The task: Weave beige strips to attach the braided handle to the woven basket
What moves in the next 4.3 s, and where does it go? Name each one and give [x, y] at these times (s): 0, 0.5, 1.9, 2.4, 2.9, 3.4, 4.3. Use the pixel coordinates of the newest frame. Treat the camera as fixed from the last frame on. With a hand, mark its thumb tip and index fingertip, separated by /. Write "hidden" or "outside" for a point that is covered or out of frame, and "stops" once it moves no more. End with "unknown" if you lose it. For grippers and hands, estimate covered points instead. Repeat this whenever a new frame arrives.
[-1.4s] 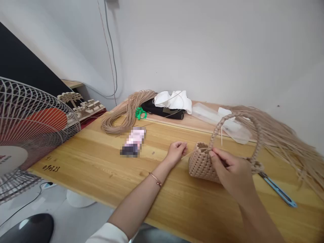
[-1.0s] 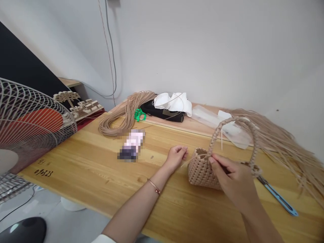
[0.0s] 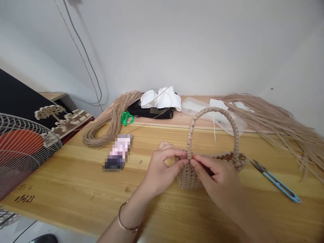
left hand: [188, 160]/[189, 158] [184, 158]/[189, 157] [188, 163]/[193, 163] [198, 167]/[193, 165] [192, 164]/[191, 160] [193, 168]/[189, 163] [193, 170]/[191, 170]
right hand: [194, 161]/[187, 166] [196, 161]/[185, 161] [194, 163]/[187, 167] [199, 166]/[194, 177] [197, 170]/[185, 157] [200, 168]/[191, 164] [200, 169]/[195, 170]

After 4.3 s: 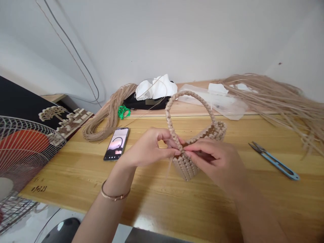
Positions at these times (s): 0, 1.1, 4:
beige woven basket with braided handle: [197, 150] [197, 148] [193, 177]
left hand: [182, 153]/[179, 154] [186, 155]/[188, 152] [188, 236]/[197, 210]
right hand: [189, 152]/[184, 154] [194, 157]/[195, 162] [200, 207]/[200, 229]

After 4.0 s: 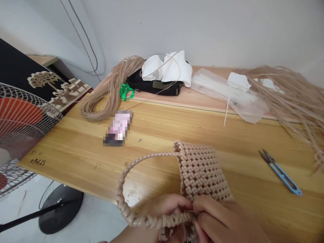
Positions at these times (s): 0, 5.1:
beige woven basket with braided handle: [200, 182] [220, 173]
left hand: outside/[202, 219] [201, 189]/[202, 205]
right hand: [205, 215]/[200, 233] [230, 224]/[209, 215]

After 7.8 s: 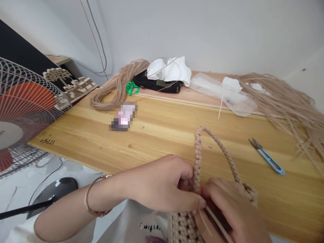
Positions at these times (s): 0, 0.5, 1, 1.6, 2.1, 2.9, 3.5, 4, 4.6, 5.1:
beige woven basket with braided handle: [202, 217] [203, 216] [203, 213] [204, 213] [204, 213] [204, 212] [203, 212] [204, 213] [205, 214] [210, 215]
left hand: [204, 206]/[187, 209] [191, 197]/[186, 196] [190, 190]/[191, 198] [184, 183]/[194, 195] [184, 183]/[192, 196] [186, 190]/[195, 192] [188, 189]/[192, 193] [191, 197]/[195, 195] [193, 195]/[190, 193] [195, 196]/[196, 197]
right hand: [197, 200]/[202, 210] [196, 192]/[201, 204] [196, 193]/[200, 205] [197, 191]/[199, 204] [196, 191]/[198, 204] [195, 188]/[201, 206] [193, 192]/[201, 207] [195, 193]/[199, 207] [200, 202]/[196, 205] [206, 191]/[204, 201]

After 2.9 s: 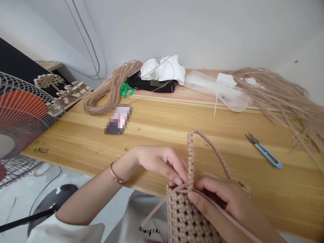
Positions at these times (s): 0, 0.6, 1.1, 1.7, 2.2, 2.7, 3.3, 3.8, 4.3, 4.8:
beige woven basket with braided handle: [200, 214] [199, 214] [201, 215] [202, 216] [206, 217] [208, 215] [205, 214] stops
left hand: [181, 193]/[190, 195] [183, 191]/[188, 195] [187, 200]/[191, 197] [189, 198]/[186, 195] [191, 198]/[191, 199] [192, 198]/[196, 199] [191, 190]/[196, 198] [189, 191]/[197, 198] [192, 187]/[196, 192] [191, 183]/[190, 191]
right hand: [191, 189]/[197, 207] [188, 194]/[198, 209] [192, 194]/[196, 208] [196, 204]/[193, 207] [202, 192]/[201, 203] [195, 182]/[191, 197] [190, 173]/[190, 182] [194, 173]/[189, 176] [204, 195]/[198, 203] [206, 200]/[199, 207]

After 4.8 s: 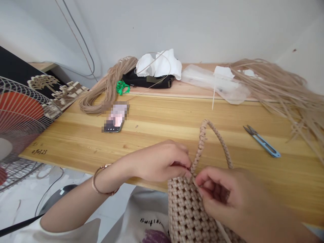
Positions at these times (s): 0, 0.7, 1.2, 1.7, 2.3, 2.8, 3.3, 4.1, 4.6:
beige woven basket with braided handle: [204, 205] [202, 206] [202, 209] [203, 211] [204, 213] [205, 213] [204, 210] [185, 164] [184, 162]
left hand: [189, 175]/[188, 183] [182, 169]/[187, 183] [173, 178]/[178, 193] [181, 181]/[183, 196] [176, 191]/[181, 195] [180, 183]/[192, 195] [177, 180]/[182, 189] [174, 151]/[181, 155] [184, 148]/[173, 156]
right hand: [205, 191]/[199, 198] [203, 194]/[195, 200] [196, 194]/[190, 200] [191, 188]/[187, 201] [194, 187]/[188, 203] [182, 187]/[190, 198] [200, 184]/[196, 195] [185, 156]/[188, 160] [182, 152]/[186, 157]

